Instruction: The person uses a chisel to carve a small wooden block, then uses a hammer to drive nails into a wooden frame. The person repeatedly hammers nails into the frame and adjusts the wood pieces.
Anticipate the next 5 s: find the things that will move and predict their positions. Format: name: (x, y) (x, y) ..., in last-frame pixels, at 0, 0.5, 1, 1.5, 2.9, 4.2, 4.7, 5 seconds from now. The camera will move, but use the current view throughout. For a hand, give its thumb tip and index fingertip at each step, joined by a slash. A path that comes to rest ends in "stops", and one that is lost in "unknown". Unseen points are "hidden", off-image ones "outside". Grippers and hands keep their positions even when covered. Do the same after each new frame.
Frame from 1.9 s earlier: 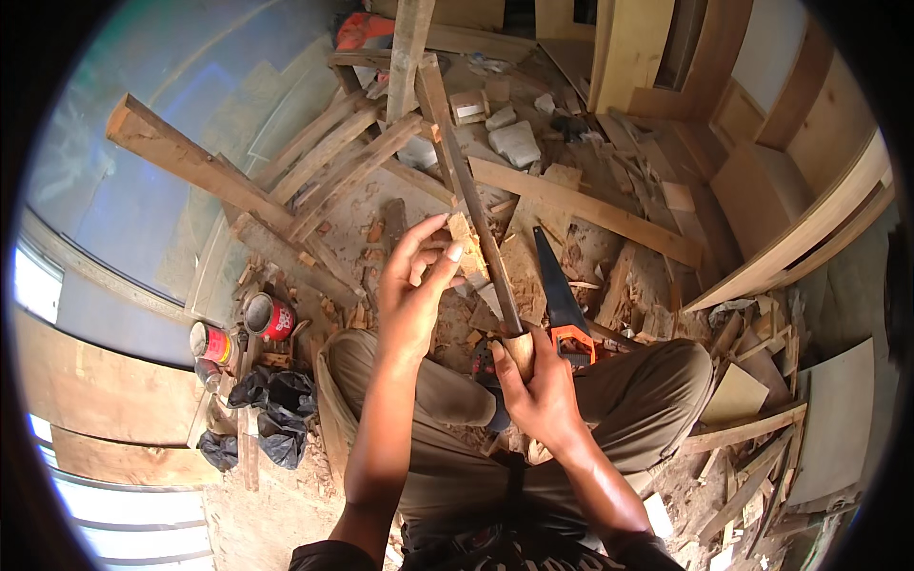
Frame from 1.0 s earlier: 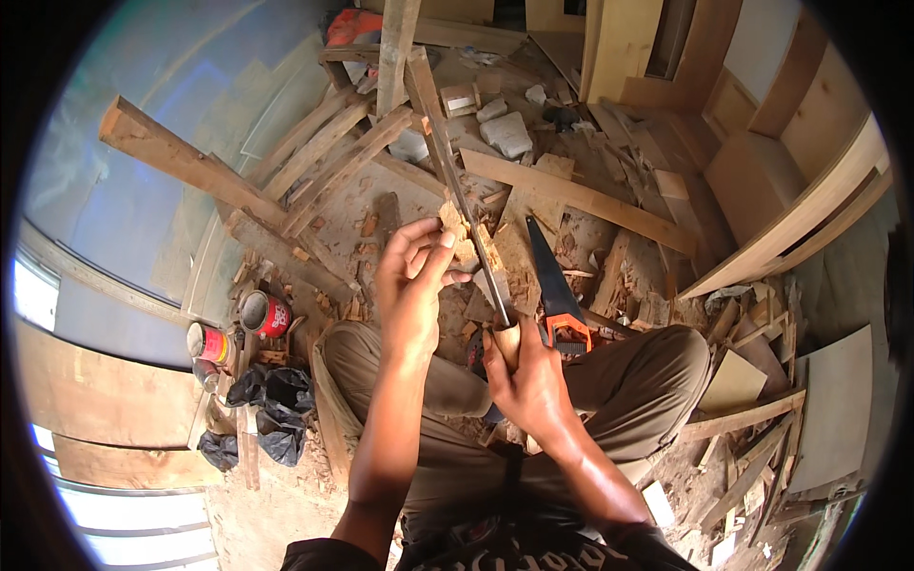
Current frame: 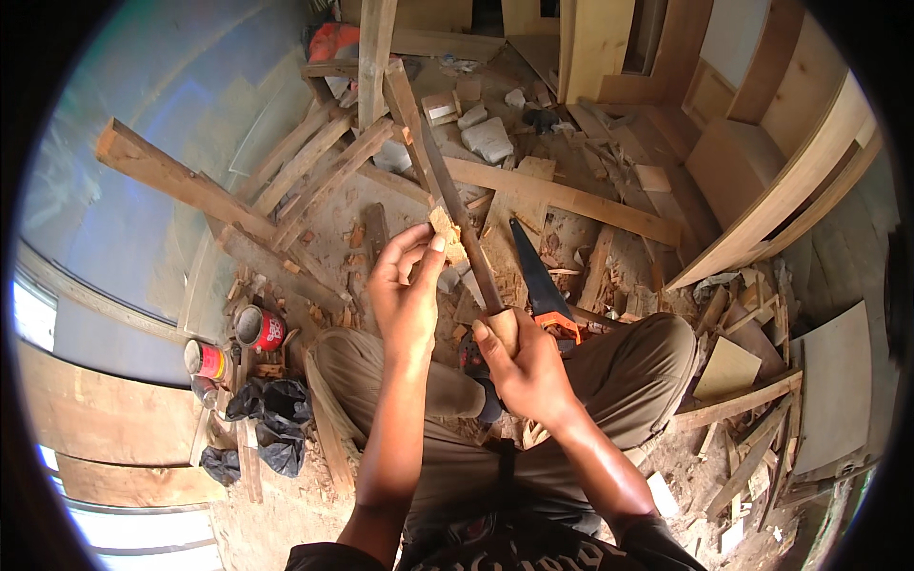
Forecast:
wooden beam with notched ends: (463, 263) (468, 273) (467, 274) (472, 286) (471, 303) (475, 307) (470, 312) (458, 307)
machete with wooden handle: (471, 250) (465, 266) (526, 210) (474, 278) (469, 304) (489, 330) (546, 246) (523, 264)
left hand: (440, 239)/(430, 224) (435, 260)/(422, 241) (437, 261)/(424, 245) (440, 278)/(431, 261) (444, 296)/(430, 276) (434, 308)/(421, 284) (433, 316)/(418, 285) (389, 317)/(384, 288)
right hand: (482, 332)/(496, 332) (480, 351)/(491, 345) (493, 367)/(515, 333) (486, 363)/(506, 361) (471, 377)/(493, 383) (508, 371)/(484, 413) (488, 308)/(518, 311) (503, 289)/(507, 302)

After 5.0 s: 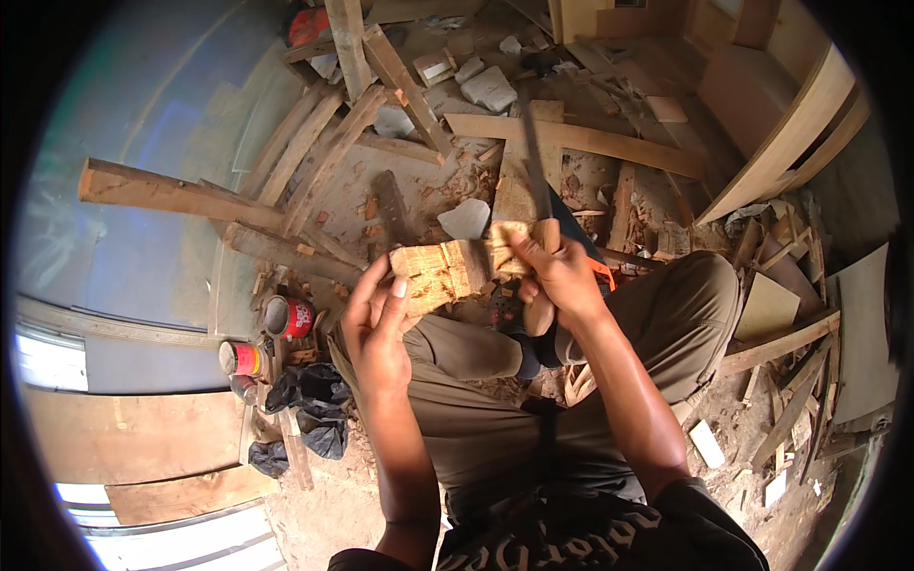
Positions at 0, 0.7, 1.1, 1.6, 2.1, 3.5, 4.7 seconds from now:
wooden beam with notched ends: (474, 263) (474, 284) (466, 285) (469, 299) (470, 303) (473, 311) (430, 269)
machete with wooden handle: (540, 207) (446, 282) (425, 297) (465, 317) (451, 319) (480, 323) (451, 175)
left hand: (399, 284)/(391, 254) (431, 325)/(414, 297) (414, 331)/(396, 307) (423, 350)/(406, 327) (422, 360)/(404, 338) (434, 367)/(412, 349) (401, 269)/(417, 235)
right hand: (521, 237)/(528, 251) (501, 386)/(523, 349) (498, 387)/(519, 356) (503, 374)/(532, 357) (518, 384)/(539, 360) (514, 373)/(535, 382) (467, 255)/(475, 247)

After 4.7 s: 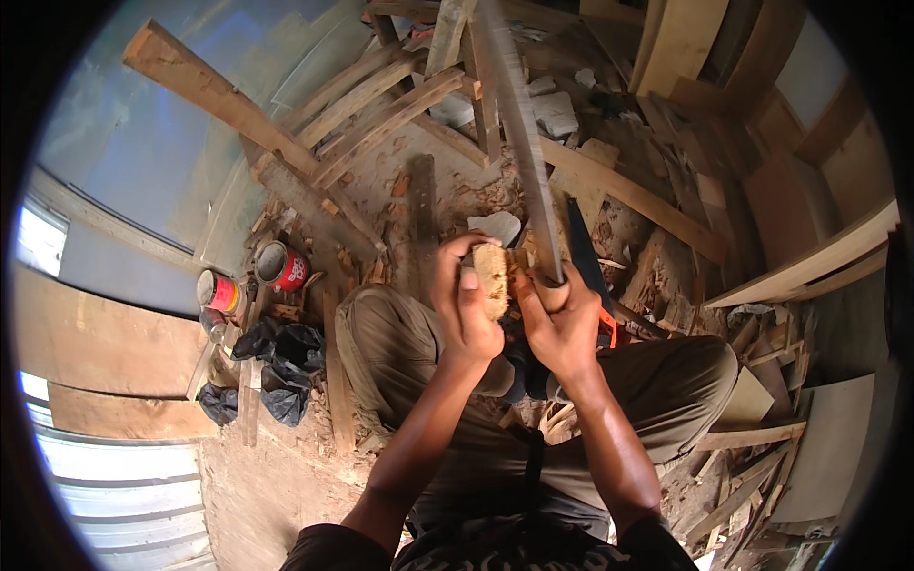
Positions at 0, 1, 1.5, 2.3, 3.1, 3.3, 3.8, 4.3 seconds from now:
wooden beam with notched ends: (494, 281) (491, 242) (516, 236) (479, 248) (487, 253) (472, 254) (484, 270) (480, 273)
machete with wooden handle: (534, 193) (489, 271) (615, 244) (489, 306) (484, 300) (532, 279) (484, 319) (500, 301)
left hand: (468, 272)/(487, 241) (428, 216)/(425, 196) (467, 192)/(461, 175) (400, 215)/(401, 199) (406, 223)/(405, 210) (396, 227)/(391, 212) (404, 254)/(402, 238) (401, 262)/(397, 243)
right hand: (524, 276)/(532, 270) (514, 356)/(538, 336) (619, 299)/(611, 323) (510, 378)/(485, 393) (523, 314)/(481, 340) (531, 332)/(504, 343) (517, 339)/(475, 371) (495, 382)/(500, 371)

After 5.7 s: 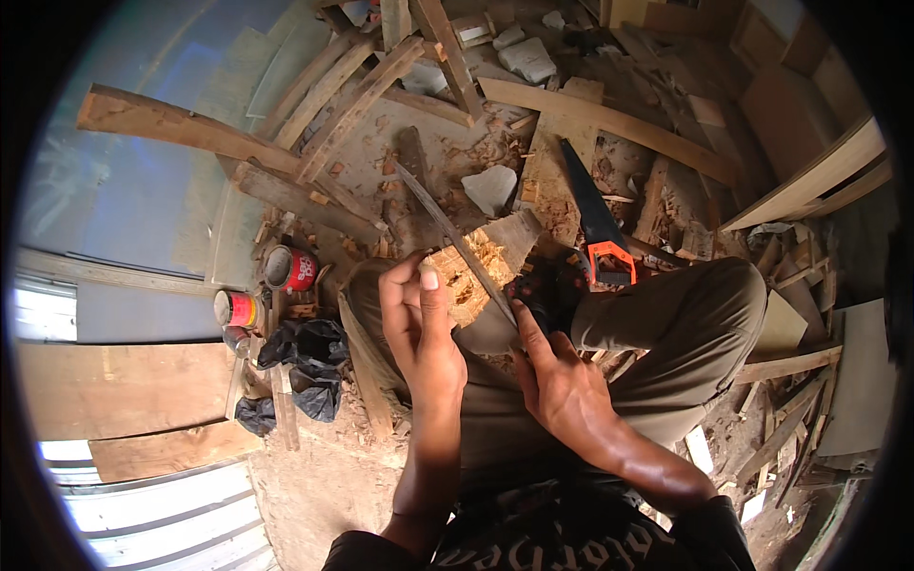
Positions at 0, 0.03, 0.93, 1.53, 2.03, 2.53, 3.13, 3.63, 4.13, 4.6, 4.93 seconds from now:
wooden beam with notched ends: (491, 257) (493, 258) (478, 241) (476, 238) (476, 241) (473, 250) (447, 237) (449, 238) (458, 216) stops
machete with wooden handle: (483, 278) (484, 279) (523, 266) (528, 264) (518, 281) (509, 286) (508, 257) (485, 282) (488, 265) (492, 265) (476, 259)
left hand: (422, 271)/(420, 255) (424, 270)/(421, 255) (412, 247)/(416, 233) (415, 244)/(417, 229) (417, 246)/(419, 235) (413, 259)/(421, 253) (354, 252)/(366, 241) (354, 251)/(365, 241) (359, 210)/(372, 204) (368, 205)/(386, 194) (361, 215)/(385, 201)
right hand: (522, 361)/(523, 306) (526, 359)/(525, 303) (549, 336)/(540, 330) (556, 339)/(555, 330) (552, 354)/(558, 354) (526, 333)/(529, 349) (521, 310)/(528, 323) (509, 355)/(515, 310) (509, 337)/(523, 297) (519, 348)/(523, 320) (497, 324)/(499, 322)

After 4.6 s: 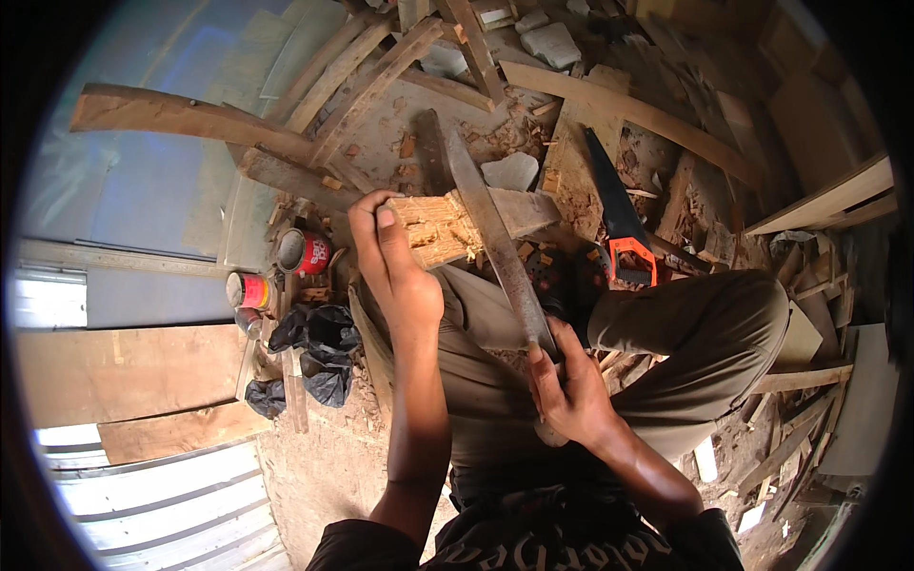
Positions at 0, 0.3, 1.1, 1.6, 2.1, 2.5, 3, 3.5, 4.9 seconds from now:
wooden beam with notched ends: (483, 221) (479, 220) (483, 238) (509, 250) (507, 254) (504, 256) (507, 255) (504, 262) (493, 253)
machete with wooden handle: (510, 271) (493, 265) (447, 268) (483, 268) (475, 284) (478, 277) (482, 278) (500, 289) (607, 222)
left hand: (377, 210)/(398, 195) (370, 220)/(396, 202) (382, 252)/(391, 239) (432, 272)/(441, 268) (426, 276)/(434, 272) (429, 276)/(434, 274) (425, 280)/(433, 281) (415, 285)/(425, 296) (386, 268)/(405, 250)
right hand: (534, 360)/(539, 331) (512, 335)/(514, 332) (509, 368)/(496, 301) (542, 390)/(534, 322) (567, 373)/(548, 307) (553, 388)/(545, 328) (548, 382)/(535, 323) (549, 380)/(533, 318) (595, 324)/(620, 267)

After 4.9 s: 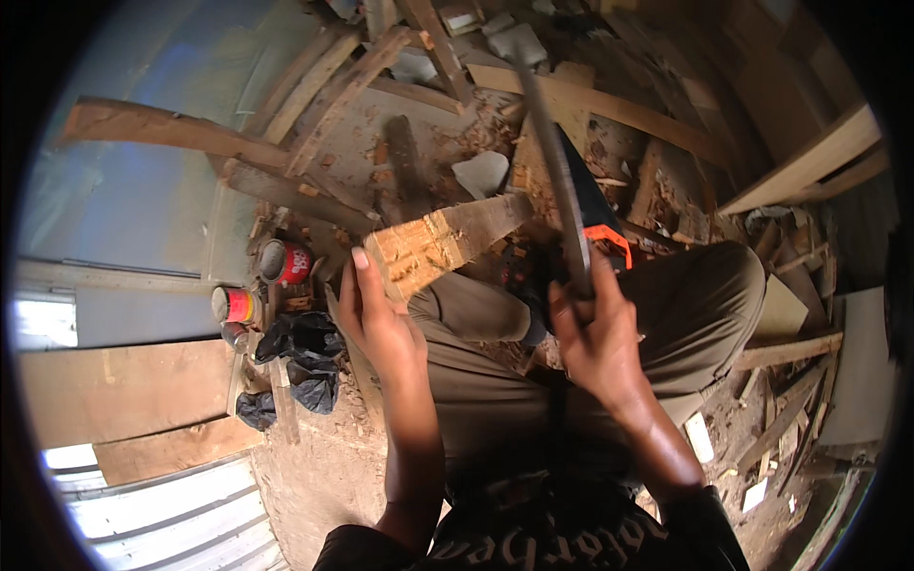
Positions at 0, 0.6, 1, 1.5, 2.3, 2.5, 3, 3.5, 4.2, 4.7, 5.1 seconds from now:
wooden beam with notched ends: (457, 237) (413, 188) (398, 183) (457, 169) (447, 167) (421, 167) (566, 129) (634, 120) (657, 106) (536, 51) (521, 134)
machete with wooden handle: (566, 200) (587, 208) (588, 206) hidden hidden hidden hidden hidden (596, 234) stops
left hand: (357, 257)/(374, 241) (331, 176)/(334, 178) (286, 209)/(297, 207) (277, 215)/(297, 199) (336, 180)/(329, 166) (381, 165)/(363, 152) (509, 161)/(491, 123) (437, 162)/(395, 131) (418, 125)/(458, 103) (325, 121)/(359, 113) (339, 149)/(366, 142)
right hand: (562, 299)/(582, 242) (593, 229)/(599, 211) (586, 222)/(606, 197) (619, 172)/(627, 154) (638, 177)/(636, 169) (586, 188)/(612, 152) (538, 170)/(573, 127) (768, 111)/(743, 111) (815, 145)/(776, 138) (682, 176)/(682, 173) (639, 246)/(650, 235)

